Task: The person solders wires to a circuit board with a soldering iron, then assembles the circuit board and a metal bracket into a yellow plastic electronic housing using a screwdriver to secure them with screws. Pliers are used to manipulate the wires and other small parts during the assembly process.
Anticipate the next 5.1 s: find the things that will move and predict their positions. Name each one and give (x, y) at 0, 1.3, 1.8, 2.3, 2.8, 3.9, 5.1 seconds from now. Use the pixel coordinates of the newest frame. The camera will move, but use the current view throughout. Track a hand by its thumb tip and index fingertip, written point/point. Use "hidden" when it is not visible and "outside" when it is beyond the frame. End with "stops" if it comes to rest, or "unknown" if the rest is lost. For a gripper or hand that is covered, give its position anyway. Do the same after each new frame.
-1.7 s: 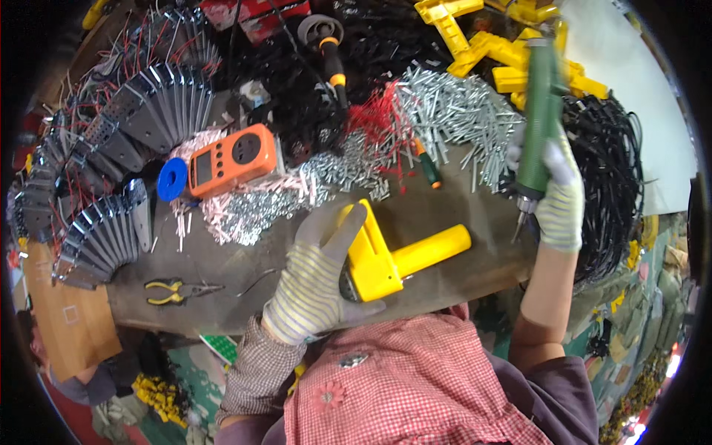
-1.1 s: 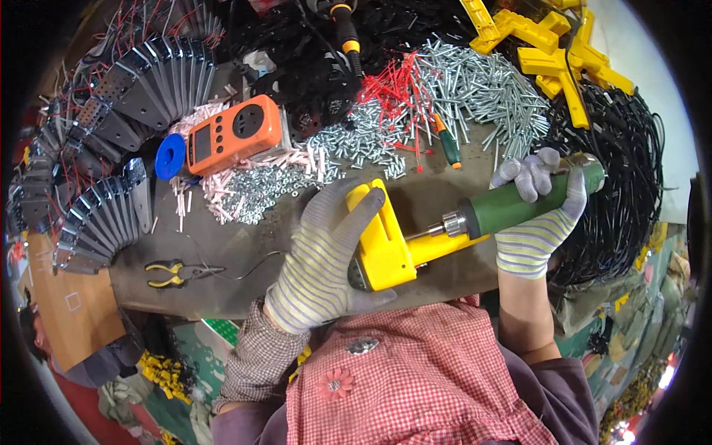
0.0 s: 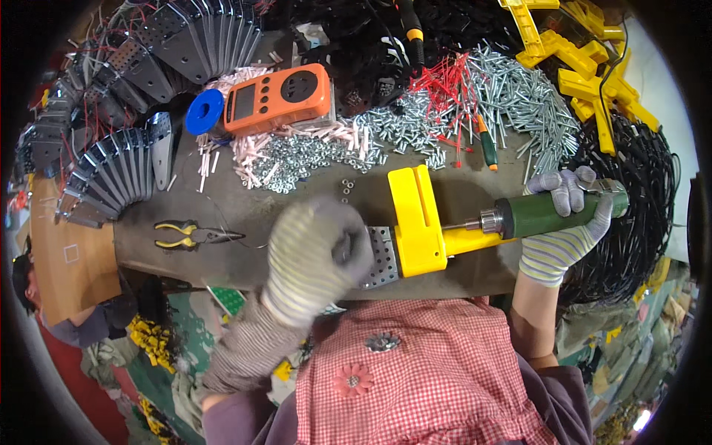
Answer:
green electric screwdriver: (543, 212) (539, 209) (554, 211) (552, 246) (549, 244) (544, 244) (542, 244)
left hand: (357, 238)/(351, 231) (380, 249)/(384, 235) (374, 246)/(380, 233) (339, 202)/(336, 194) (376, 277)/(375, 274) (390, 281)/(385, 267) (392, 281)/(386, 265)
right hand: (614, 200)/(597, 178) (609, 195)/(589, 181) (630, 211)/(615, 189) (617, 240)/(603, 223) (618, 235)/(601, 218) (610, 232)/(590, 219) (616, 236)/(595, 224)

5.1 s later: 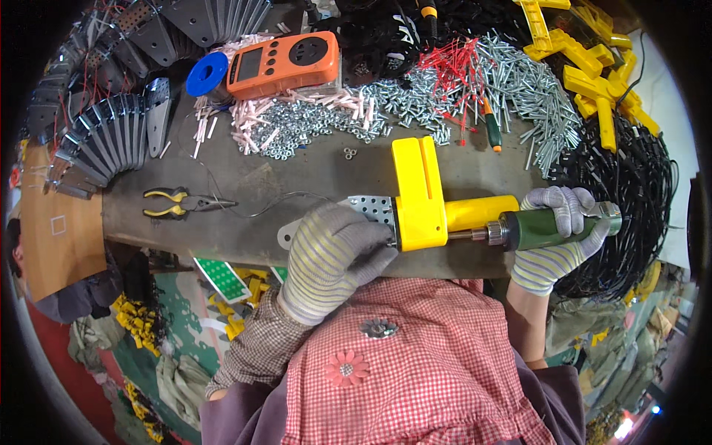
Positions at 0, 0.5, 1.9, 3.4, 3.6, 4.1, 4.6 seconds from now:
yellow plastic housing with metal bracket: (422, 216) (422, 216) (423, 215) (406, 245) stops
green electric screwdriver: (543, 227) (550, 224) (565, 85) stops
black power cord: hidden hidden (686, 245) (516, 166) (524, 163) (540, 158) (522, 173)
left hand: (388, 256)/(384, 237) (390, 251)/(389, 238) (359, 252)/(368, 229) (267, 137)/(259, 126) (275, 132)/(271, 124) (323, 170)/(324, 159) (327, 166)/(333, 146)

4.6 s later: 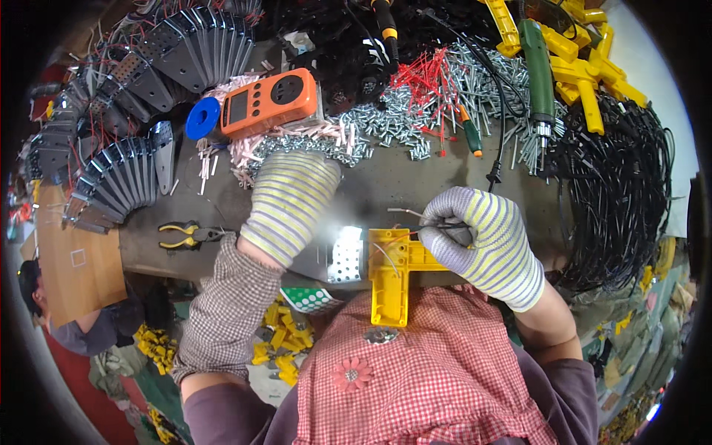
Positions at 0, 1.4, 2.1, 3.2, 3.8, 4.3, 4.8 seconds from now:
white insulating sleeve: hidden (418, 240) (438, 244) hidden hidden hidden (437, 241)
white insulating sleeve: hidden hidden hidden (402, 211) hidden hidden (437, 219)
left hand: (320, 191)/(323, 172) (400, 248)/(391, 231) (321, 142)/(324, 129) (379, 221)/(379, 206) (407, 247)/(411, 233) (434, 255)/(429, 237) (375, 276)/(367, 265)
right hand: (428, 235)/(429, 223) (450, 248)/(439, 205) (447, 254)/(448, 231) (435, 230)/(433, 213) (446, 244)/(440, 224) (459, 241)/(450, 207) (441, 230)/(438, 216)

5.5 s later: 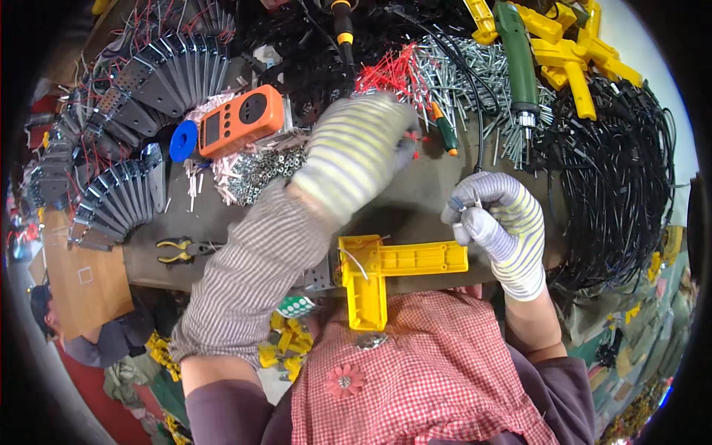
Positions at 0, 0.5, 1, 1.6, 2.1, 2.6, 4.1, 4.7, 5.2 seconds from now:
black power cord: (479, 167) (470, 173) (422, 157) (434, 185) (430, 175) (414, 170) (414, 178) (408, 188) (412, 179)
red wire with LED: hidden (396, 126) (342, 216) (294, 229) (349, 250) (355, 246) hidden hidden (351, 244)
white insulating sleeve: (464, 208) hidden hidden hidden hidden hidden (417, 248) hidden hidden
left hand: (402, 143)/(399, 129) (392, 139)/(384, 121) (327, 223)/(324, 199) (298, 234)/(286, 229) (342, 258)/(337, 246) (354, 255)/(341, 232) (368, 264)/(359, 242) (360, 254)/(353, 243) (363, 265)/(352, 239)
right hand: (465, 217)/(458, 204) (455, 216)/(460, 200) (370, 225)/(372, 210) (367, 267)/(380, 252) (382, 241)/(383, 229) (375, 236)/(375, 229) (383, 245)/(386, 236) (391, 246)/(392, 228) (387, 251)/(380, 242)

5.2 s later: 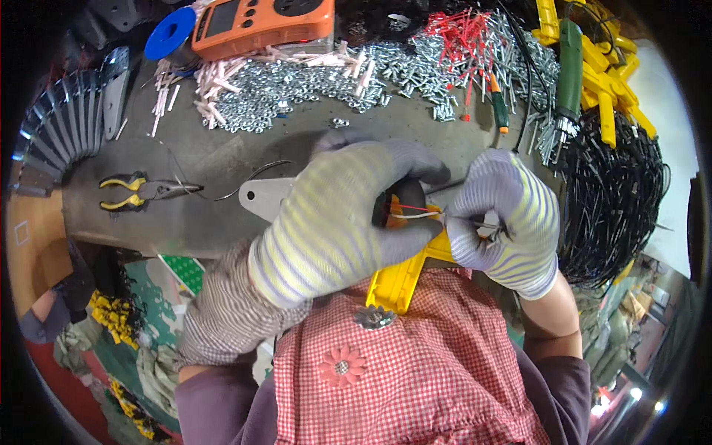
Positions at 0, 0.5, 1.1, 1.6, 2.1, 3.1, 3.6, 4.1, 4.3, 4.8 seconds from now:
black power cord: (515, 150) (505, 155) (514, 164) (524, 156) (516, 153) (529, 166) (524, 161) (522, 163) (524, 158) (520, 154)
red wire with LED: (412, 207) (400, 216) (424, 217) (441, 204) (439, 207) (427, 208) (424, 210) stops
left hand: (425, 237)/(416, 201) (416, 224)/(411, 207) (386, 248)/(393, 231) (428, 208)/(427, 201) (424, 216)/(421, 203) (426, 217)/(425, 199) (432, 228)/(430, 213) (428, 219)/(431, 203) (428, 218)/(427, 204) (438, 244)/(438, 209)
right hand: (454, 222)/(459, 211) (445, 227)/(448, 208) (447, 250)/(459, 230) (452, 213)/(455, 198) (453, 204)/(451, 190) (470, 218)/(474, 207) (467, 211)/(475, 204) (467, 219)/(470, 204) (458, 210)/(454, 200) (462, 226)/(466, 206)

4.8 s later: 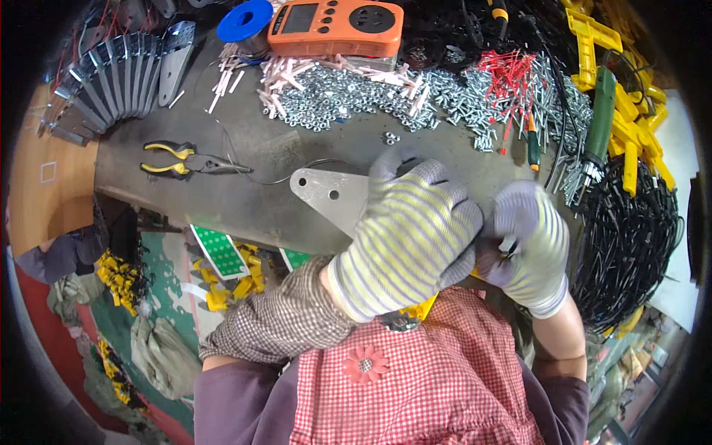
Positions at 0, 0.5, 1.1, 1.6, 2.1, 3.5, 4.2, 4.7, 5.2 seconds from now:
black power cord: (545, 189) (547, 194) (549, 203) stops
black and orange soldering iron: (500, 13) (500, 13) (557, 52) (559, 144) (552, 146) (535, 156) (555, 154) (578, 61) (503, 11)
thin solder wire: (300, 169) (332, 158) (317, 154) (322, 153) (322, 156) (321, 185) (322, 151) (280, 135) hidden
left hand: (463, 258)/(468, 226) (325, 155)/(333, 139) (429, 206)/(438, 189) (437, 200)/(447, 187) (447, 206)/(454, 192) (436, 254)/(439, 236) (413, 231)/(417, 206) (371, 140)/(369, 128) (367, 146)/(367, 127)
right hand: (486, 246)/(492, 228) (504, 230)/(512, 209) (529, 10)/outside (586, 113)/(569, 109) (581, 114)/(564, 110) (559, 117)/(540, 120) (581, 118)/(566, 117) (588, 81)/(587, 62) (537, 99)/(550, 85)

